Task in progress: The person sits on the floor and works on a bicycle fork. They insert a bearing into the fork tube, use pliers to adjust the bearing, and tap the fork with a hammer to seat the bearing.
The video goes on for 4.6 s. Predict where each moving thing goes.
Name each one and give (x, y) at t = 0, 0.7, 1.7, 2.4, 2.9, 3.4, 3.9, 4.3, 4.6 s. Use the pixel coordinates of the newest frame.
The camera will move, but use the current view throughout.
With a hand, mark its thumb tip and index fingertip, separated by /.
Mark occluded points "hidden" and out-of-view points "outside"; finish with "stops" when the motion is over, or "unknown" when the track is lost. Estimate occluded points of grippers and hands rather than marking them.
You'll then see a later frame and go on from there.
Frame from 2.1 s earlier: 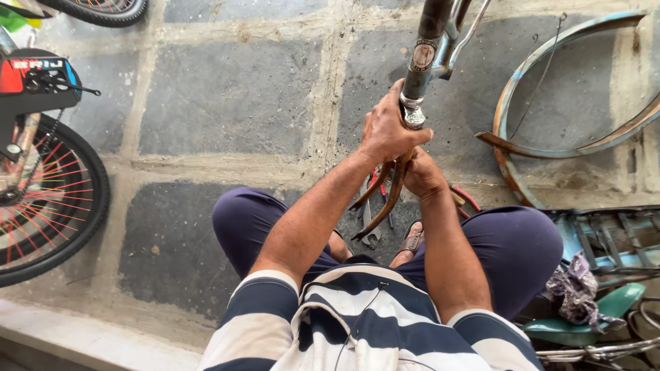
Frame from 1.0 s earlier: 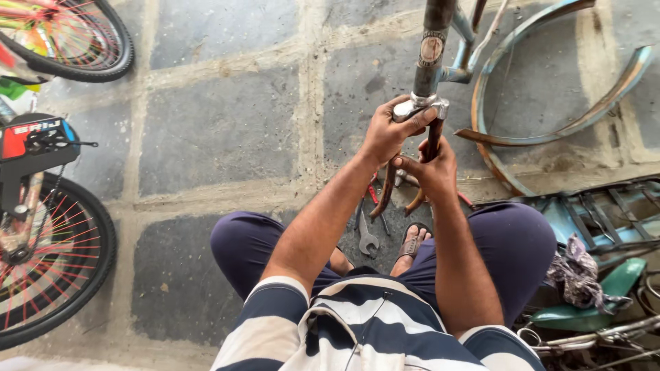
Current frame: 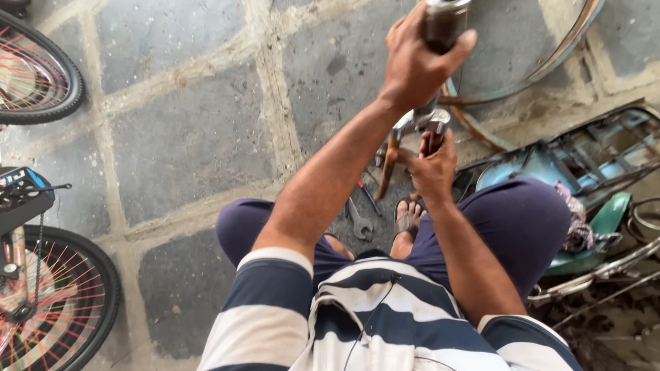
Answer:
rusty bicycle fork with chrome crown: (418, 134) (411, 123) (391, 131) (346, 171) (368, 157) (388, 147) (407, 137) (421, 129) (406, 130)
rusty blue bicycle frame: (443, 36) (405, 39) (373, 44) (330, 124) (359, 131) hidden hidden hidden hidden
wooden-handled hammer: (394, 191) (394, 191) (394, 191) (394, 191) (409, 175) (379, 162) (326, 146) (351, 149) (375, 190)
left hand: (469, 39)/(449, 13) (403, 91)/(398, 92) (372, 94)/(373, 113) (342, 111)/(328, 116) (359, 105)/(358, 115) unknown
right hand: (393, 149)/(423, 136) (431, 106)/(421, 122) (390, 122)/(392, 137) (416, 161)/(425, 159) (446, 200)/(454, 200) (449, 200)/(451, 189) (414, 182)/(417, 176) (421, 189)/(421, 192) (422, 215)/(424, 216)

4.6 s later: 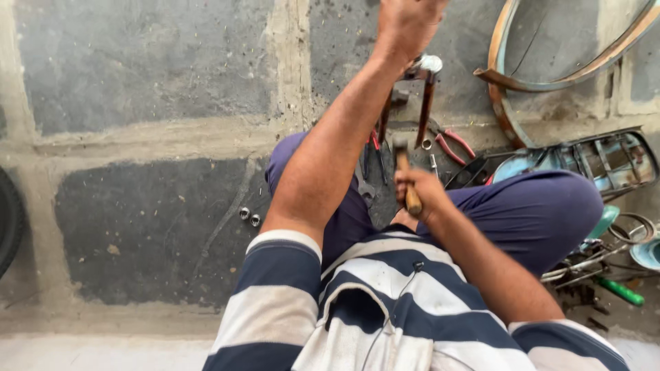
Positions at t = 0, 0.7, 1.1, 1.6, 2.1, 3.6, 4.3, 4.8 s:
rusty bicycle fork with chrome crown: (421, 82) (421, 92) (412, 93) (403, 85) (401, 85) (369, 66) (370, 89) (370, 99)
rusty blue bicycle frame: hidden (416, 12) (403, 7) outside outside outside outside (359, 0)
wooden-handled hammer: (404, 170) (409, 140) (409, 188) (404, 180) (434, 186) (444, 117) stops
left hand: outside/(435, 16) (447, 0)/(433, 29) outside/(421, 29) outside outside (381, 76)/(359, 73) (359, 54)/(364, 63) (381, 92)/(359, 56)
right hand: (398, 176)/(398, 177) (401, 161)/(398, 163) (395, 185)/(397, 186) (391, 172)/(391, 167) (432, 192)/(420, 165) (348, 48)/(347, 41) (354, 107)/(400, 51) (368, 118)/(358, 96)

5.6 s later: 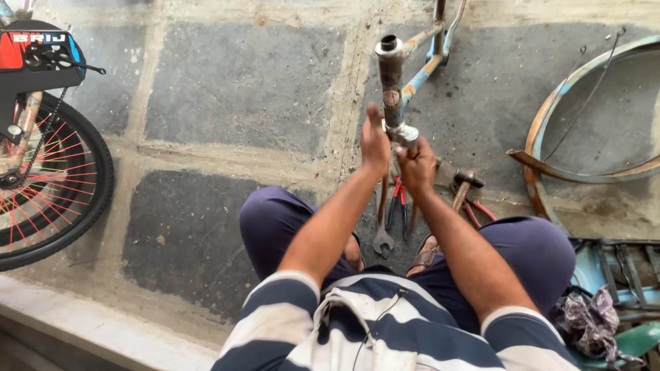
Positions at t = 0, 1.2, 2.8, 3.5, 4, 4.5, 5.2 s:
rusty bicycle fork with chrome crown: (400, 149) (404, 148) (399, 142) (396, 155) (375, 191) (384, 186) hidden
rusty blue bicycle frame: (393, 82) (426, 97) (425, 88) (410, 98) hidden hidden (395, 155)
left hand: (374, 111)/(393, 123) (405, 142)/(395, 131) (407, 139)/(398, 129) (378, 103)/(392, 116) unknown
right hand: (397, 151)/(403, 144) (401, 137)/(399, 139) (393, 130)/(390, 128) (391, 149)/(396, 140) (372, 173)/(374, 172) (407, 194)/(409, 180) (388, 233)/(404, 230)

